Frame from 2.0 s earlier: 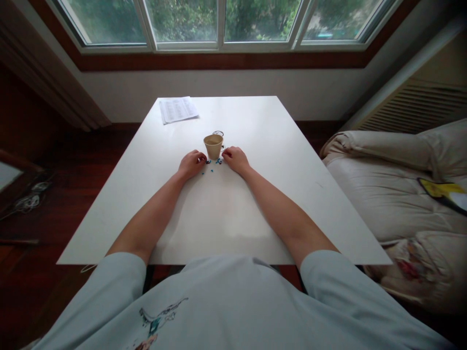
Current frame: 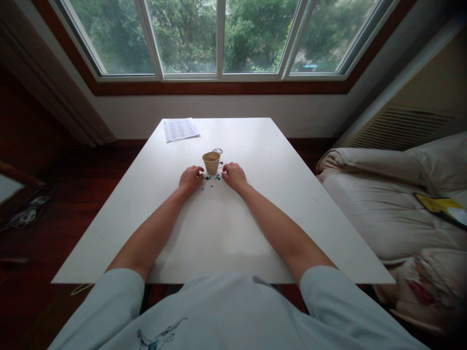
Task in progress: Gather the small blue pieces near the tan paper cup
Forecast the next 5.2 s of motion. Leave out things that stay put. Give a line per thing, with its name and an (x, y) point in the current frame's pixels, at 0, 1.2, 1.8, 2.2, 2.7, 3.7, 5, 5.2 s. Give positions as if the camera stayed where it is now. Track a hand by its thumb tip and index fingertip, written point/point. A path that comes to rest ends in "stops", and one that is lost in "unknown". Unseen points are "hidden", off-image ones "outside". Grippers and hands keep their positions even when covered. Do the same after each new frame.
right hand: (223, 173)/(222, 172) (220, 175)/(217, 175) (220, 174)/(219, 176) (223, 172)/(218, 173) (224, 169)/(218, 169) (222, 168)/(221, 156) (215, 169)/(213, 155) (215, 169)/(213, 156)

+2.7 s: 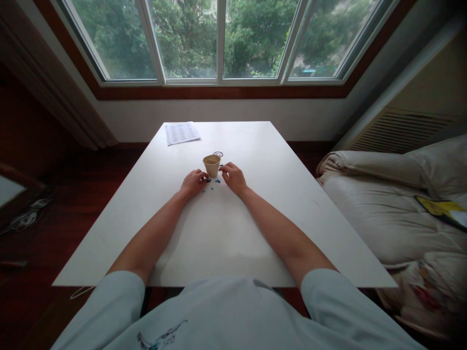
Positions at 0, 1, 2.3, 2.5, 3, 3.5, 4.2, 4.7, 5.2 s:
right hand: (224, 171)/(218, 171) (223, 171)/(221, 159) (216, 172)/(214, 158) (216, 172)/(213, 159) (217, 175)/(215, 176) (217, 183)/(212, 178) stops

